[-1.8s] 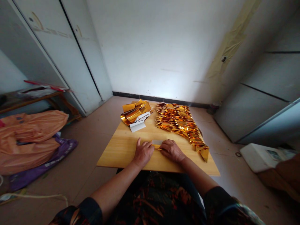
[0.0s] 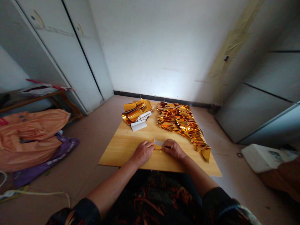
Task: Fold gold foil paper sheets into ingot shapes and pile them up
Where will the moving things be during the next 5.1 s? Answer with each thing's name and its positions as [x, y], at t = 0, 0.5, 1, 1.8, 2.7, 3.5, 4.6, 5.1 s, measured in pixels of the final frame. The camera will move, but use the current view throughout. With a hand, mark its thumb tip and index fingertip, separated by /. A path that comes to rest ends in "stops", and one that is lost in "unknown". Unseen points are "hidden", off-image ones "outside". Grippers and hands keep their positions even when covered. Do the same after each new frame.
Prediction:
left hand: [153, 149]/[155, 150] [155, 155]/[156, 152] [154, 156]/[156, 153] [154, 156]/[160, 150] [155, 156]/[160, 151] [154, 155]/[157, 152] [150, 150]/[151, 150] [151, 152]/[151, 150]
right hand: [162, 148]/[162, 149] [164, 149]/[162, 150] [162, 147]/[163, 148] [164, 146]/[164, 148] [166, 146]/[163, 146] [164, 143]/[162, 143] [156, 151]/[155, 152] [156, 151]/[154, 152]

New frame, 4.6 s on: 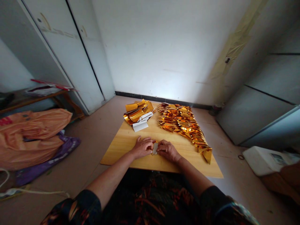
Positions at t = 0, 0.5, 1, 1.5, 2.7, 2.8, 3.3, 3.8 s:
right hand: [157, 152]/[156, 153] [158, 151]/[155, 152] [156, 150]/[154, 151] [156, 150]/[156, 150] [159, 149]/[157, 147] [161, 148]/[158, 146] [155, 154]/[153, 155] [155, 157]/[153, 157]

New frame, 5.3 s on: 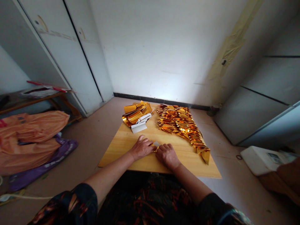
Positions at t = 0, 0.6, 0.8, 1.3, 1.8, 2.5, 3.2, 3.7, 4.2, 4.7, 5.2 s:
left hand: [155, 151]/[156, 149] [152, 148]/[153, 150] [152, 148]/[154, 150] [152, 146]/[155, 145] [152, 145]/[154, 145] [152, 144]/[154, 144] [152, 144]/[154, 143] [154, 144]/[155, 144] [153, 143]/[156, 144] [153, 145]/[158, 141] [153, 145]/[157, 141]
right hand: [157, 152]/[158, 153] [164, 151]/[164, 153] [164, 151]/[164, 153] [164, 149]/[164, 151] [165, 146]/[166, 148] [164, 145]/[167, 146] [164, 145]/[166, 145] [164, 144]/[166, 144] [164, 143]/[166, 144] [164, 142]/[163, 140] [162, 143]/[160, 145]

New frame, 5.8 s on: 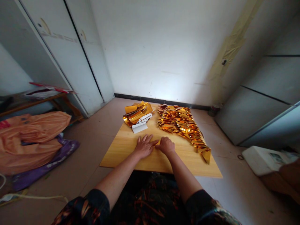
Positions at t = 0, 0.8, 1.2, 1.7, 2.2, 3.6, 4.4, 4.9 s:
left hand: [153, 146]/[158, 141] [154, 146]/[158, 141] [153, 146]/[158, 141] [153, 147]/[155, 144] [153, 147]/[155, 144] [153, 146]/[155, 144] [151, 140]/[147, 134] [153, 143]/[149, 132]
right hand: [156, 145]/[161, 142] [169, 142]/[167, 141] [162, 144]/[161, 142] [163, 142]/[161, 141] [159, 143]/[162, 140] [163, 145]/[161, 144] [159, 142]/[156, 144] [158, 142]/[156, 145]

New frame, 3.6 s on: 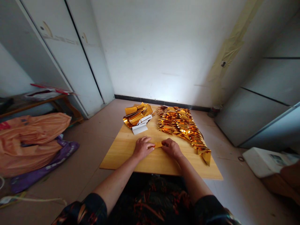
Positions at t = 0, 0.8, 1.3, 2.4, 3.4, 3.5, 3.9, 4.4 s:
gold foil paper ingot: [158, 145] [153, 142] [153, 142] [152, 141] [152, 139] [153, 139] [155, 139] [163, 131]
left hand: [153, 148]/[155, 145] [151, 141]/[147, 135] [153, 144]/[149, 134] [154, 143]/[149, 133] [151, 140]/[145, 133] [152, 139]/[145, 133] [154, 139]/[147, 133] [158, 139]/[151, 131]
right hand: [163, 146]/[161, 145] [159, 144]/[156, 145] [158, 144]/[156, 146] [158, 143]/[156, 145] [159, 144]/[161, 142] [161, 144]/[161, 144] [161, 142]/[162, 145] [168, 134]/[169, 138]

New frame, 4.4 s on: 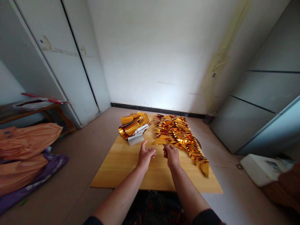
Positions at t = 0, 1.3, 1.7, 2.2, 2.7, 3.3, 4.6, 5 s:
white-backed gold foil sheet: hidden hidden hidden hidden hidden [132, 128] [133, 122] [137, 134]
left hand: [155, 150]/[147, 141] [152, 158]/[151, 150] [151, 157]/[151, 149] [151, 156]/[152, 151] [133, 134]/[134, 132] [135, 133]/[136, 132] [128, 127]/[128, 126] [140, 139]/[139, 137]
right hand: [165, 144]/[166, 148] [170, 125]/[170, 125] [169, 123]/[170, 125] [172, 121]/[173, 126] [162, 154]/[164, 161] [162, 154]/[164, 161] [162, 154]/[164, 160] [159, 156]/[158, 160]

